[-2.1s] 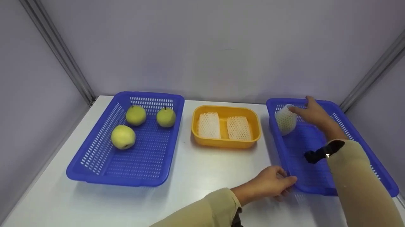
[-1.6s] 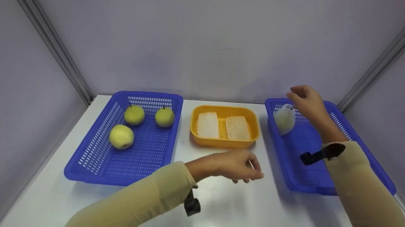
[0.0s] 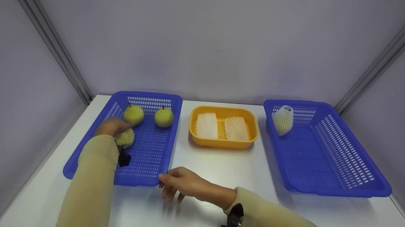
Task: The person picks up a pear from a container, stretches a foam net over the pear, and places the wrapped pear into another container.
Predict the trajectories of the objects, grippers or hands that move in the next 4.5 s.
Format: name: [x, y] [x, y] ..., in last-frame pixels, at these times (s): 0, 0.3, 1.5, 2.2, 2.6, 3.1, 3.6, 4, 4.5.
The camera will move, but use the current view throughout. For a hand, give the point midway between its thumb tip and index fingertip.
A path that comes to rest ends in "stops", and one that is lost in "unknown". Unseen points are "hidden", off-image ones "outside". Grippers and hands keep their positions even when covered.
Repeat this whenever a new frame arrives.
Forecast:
yellow-green pear: hidden [126, 136] [125, 134] [117, 123] [120, 122] [130, 133] [163, 160] [196, 172] [217, 177]

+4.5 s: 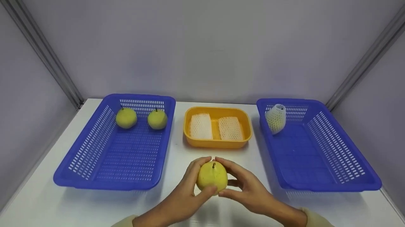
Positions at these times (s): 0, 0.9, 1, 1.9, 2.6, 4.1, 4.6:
yellow-green pear: [212, 178] [221, 187] [221, 187] [220, 181] stops
left hand: [215, 169] [220, 184] [220, 184] [215, 176] [203, 147] [201, 141] [201, 141]
right hand: [217, 172] [225, 184] [226, 183] [225, 178] [231, 160] [239, 128] [236, 137]

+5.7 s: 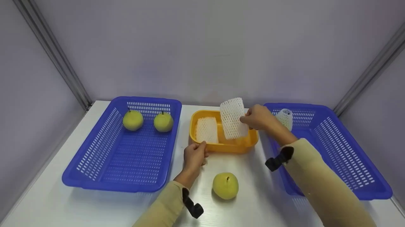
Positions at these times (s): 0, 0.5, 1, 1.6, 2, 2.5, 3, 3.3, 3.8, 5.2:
white foam net: [234, 119] [227, 122] [229, 164] [245, 177] [230, 181] [234, 161] [227, 181] [227, 179] [226, 170] [229, 175]
left hand: [207, 144] [203, 142] [231, 155] [229, 159] [227, 157] [216, 157] [218, 171] [216, 173] [221, 181] [226, 178]
right hand: [246, 122] [243, 127] [242, 151] [240, 157] [235, 166] [242, 173] [240, 184] [240, 183] [240, 182] [231, 178]

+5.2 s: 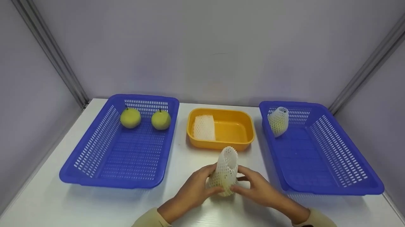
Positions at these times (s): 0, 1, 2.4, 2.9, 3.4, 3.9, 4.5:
yellow-green pear: [223, 182] [223, 183] [226, 176] [229, 163] [228, 159] stops
white foam net: [225, 172] [224, 180] [226, 175] [229, 164] [228, 161] stops
left hand: [223, 175] [220, 181] [223, 174] [226, 161] [222, 157] [221, 156] [217, 154]
right hand: [228, 175] [227, 183] [228, 173] [233, 161] [239, 159] stops

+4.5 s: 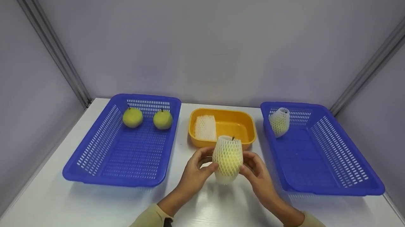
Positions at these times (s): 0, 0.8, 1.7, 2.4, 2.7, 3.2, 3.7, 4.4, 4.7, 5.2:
yellow-green pear: [228, 158] [228, 160] [230, 162] [231, 164] [232, 167] [233, 168] [261, 147] [306, 90] [314, 96] [303, 122]
white foam net: [228, 160] [228, 161] [230, 162] [231, 163] [232, 168] [234, 167] [262, 146] [308, 90] [315, 96] [304, 121]
left hand: [219, 153] [219, 154] [221, 155] [226, 158] [227, 165] [229, 164] [236, 152] [285, 179] [287, 181] [287, 182]
right hand: [239, 157] [239, 158] [237, 158] [233, 161] [232, 165] [234, 166] [264, 142] [306, 89] [313, 94] [304, 120]

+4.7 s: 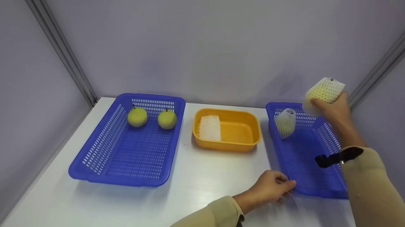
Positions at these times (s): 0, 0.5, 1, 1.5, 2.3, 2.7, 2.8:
yellow-green pear: [321, 97] [310, 123] [305, 127] stops
white foam net: [323, 96] [310, 123] [305, 127] stops
left hand: [293, 184] [293, 185] [292, 184] [293, 184] [289, 187] [270, 154] [264, 145]
right hand: [321, 95] [311, 121] [302, 125] [308, 121] [307, 111] [292, 108] [289, 109]

